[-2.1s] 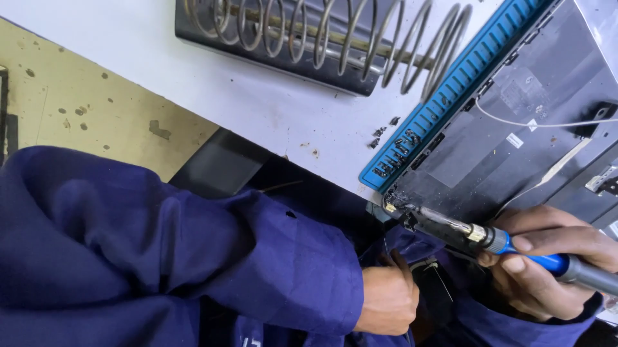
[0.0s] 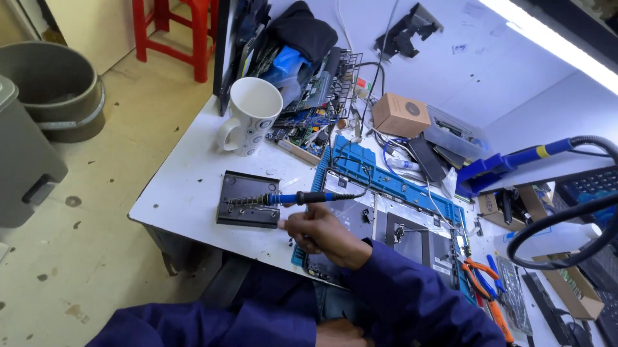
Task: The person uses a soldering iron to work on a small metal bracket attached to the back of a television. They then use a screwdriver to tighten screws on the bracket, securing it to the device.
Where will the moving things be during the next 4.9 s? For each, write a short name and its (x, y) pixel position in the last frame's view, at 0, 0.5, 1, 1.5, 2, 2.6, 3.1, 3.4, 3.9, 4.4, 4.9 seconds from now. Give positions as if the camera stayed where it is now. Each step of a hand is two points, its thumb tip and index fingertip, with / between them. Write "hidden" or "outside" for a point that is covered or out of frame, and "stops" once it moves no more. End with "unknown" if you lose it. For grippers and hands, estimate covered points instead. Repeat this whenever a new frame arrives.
metal hinge bracket with long thin arm: (399, 233) (399, 233) (399, 233) (399, 233) (399, 233) (399, 233) (435, 256) (440, 320) (375, 318) (349, 267) (334, 268)
long black plastic strip: hidden outside outside (473, 292) (459, 257) (454, 252) stops
left hand: outside (373, 333)/(378, 330) (422, 318)/(424, 308) (350, 259)/(345, 244) (322, 253)/(337, 228) (332, 261)/(342, 237) (337, 268)/(339, 239) (339, 269)/(342, 243) (341, 270)/(344, 248) (324, 256)/(340, 240) (326, 258)/(335, 244)
right hand: (282, 225)/(288, 208) outside/(414, 340) outside (486, 342)/(493, 321) (476, 299)/(476, 272) (410, 251)/(424, 232) (431, 262)/(433, 252) (435, 321)/(432, 307) (382, 315)/(373, 305) (358, 268)/(349, 260) (344, 270)/(335, 264)

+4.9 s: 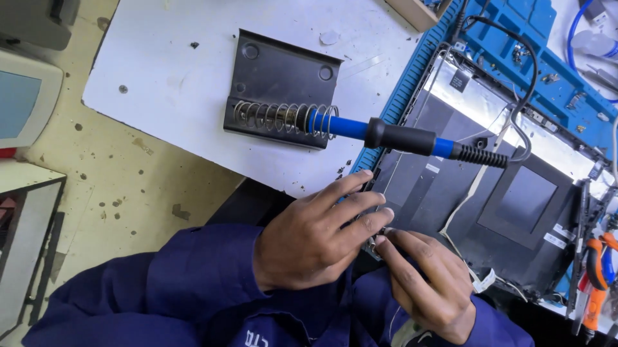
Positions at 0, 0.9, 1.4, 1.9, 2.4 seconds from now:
metal hinge bracket with long thin arm: (378, 238) (377, 228) (359, 251) (376, 244) (387, 216)
left hand: (368, 232)/(390, 213) (385, 194)/(391, 193) (398, 196)/(400, 193) (402, 192)/(402, 192) (381, 194)/(385, 192)
right hand: (393, 259)/(380, 241) (369, 257)/(373, 236) (380, 288)/(380, 264) (389, 285)/(388, 261) (396, 235)/(385, 222)

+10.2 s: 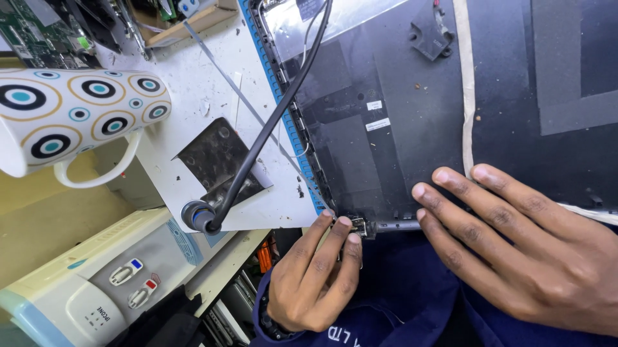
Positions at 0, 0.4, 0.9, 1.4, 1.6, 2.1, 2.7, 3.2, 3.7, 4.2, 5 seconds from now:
metal hinge bracket with long thin arm: (356, 227) (358, 227) (361, 226) (361, 237) (358, 242) (358, 242) (358, 242) (358, 242) (363, 247) stops
left hand: (356, 234)/(357, 241) (349, 236)/(355, 238) (348, 235)/(356, 240) (359, 308)/(338, 254) (319, 233)/(290, 199) (286, 191)/(282, 131) (301, 212)/(297, 180) (312, 244)/(319, 243) (311, 243)/(321, 245) (322, 262)/(327, 250) (318, 248)/(323, 235)
right hand: (445, 249)/(422, 209) (443, 248)/(418, 206) (444, 248)/(422, 213) (452, 262)/(422, 227) (456, 270)/(421, 241) (483, 281)/(424, 255) outside (364, 212)/(324, 179) (313, 68)/(243, 48) (306, 59)/(247, 34) (313, 41)/(240, 52)

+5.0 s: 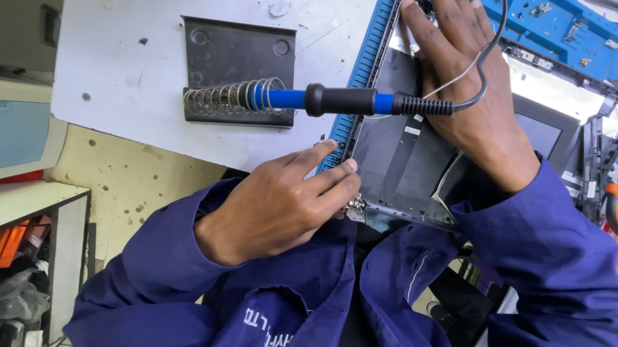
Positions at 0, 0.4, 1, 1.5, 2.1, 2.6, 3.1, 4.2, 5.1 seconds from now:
metal hinge bracket with long thin arm: (355, 206) (352, 209) (348, 210) (354, 214) (349, 209) (344, 203) (344, 210) (356, 187) (373, 195)
black laptop screen back cover: (468, 130) (468, 130) (468, 130) (468, 130) (468, 130) (468, 130) (468, 130) (461, 146) (478, 128)
left hand: (335, 191)/(350, 180) (334, 181)/(336, 185) (330, 185)/(326, 184) (330, 161)/(324, 178) (331, 169)/(312, 192) (333, 175)/(321, 190) (344, 178)/(342, 187) (354, 168)/(357, 158) (369, 170)/(371, 166)
right hand: (432, 45)/(404, 4) (410, 158)/(402, 117) (345, 210)/(344, 206) (356, 207)/(355, 203) (345, 208)/(346, 200) (341, 222)/(341, 215) (356, 230)/(347, 214) (411, 212)/(398, 199) (385, 207)/(380, 191)

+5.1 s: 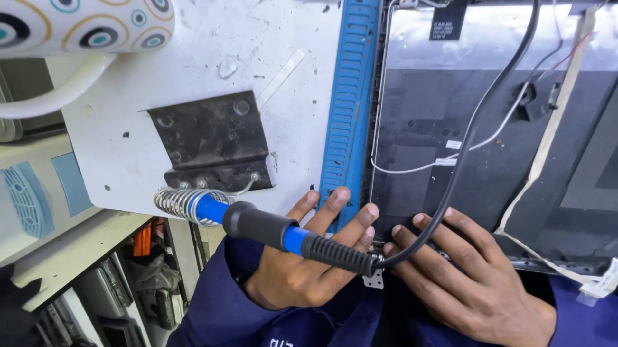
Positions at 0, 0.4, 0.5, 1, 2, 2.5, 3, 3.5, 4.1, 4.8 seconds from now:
metal hinge bracket with long thin arm: (373, 275) (377, 272) (377, 260) (372, 281) (384, 268) stops
black laptop screen back cover: (555, 135) (569, 151) stops
left hand: (362, 249)/(371, 235) (375, 248)/(378, 230) (376, 247)/(378, 233) (362, 261)/(371, 248) (372, 264)/(384, 242) (371, 265)/(384, 243) (367, 267)/(386, 248) (366, 278)/(384, 258) (354, 273)/(378, 255) (342, 275)/(380, 259)
right hand: (400, 272)/(391, 255) (401, 276)/(385, 252) (399, 280)/(387, 256) (426, 303)/(384, 267) outside outside (463, 329)/(471, 296) (485, 148)/(428, 96) (426, 86)/(396, 53) (428, 94)/(399, 56)

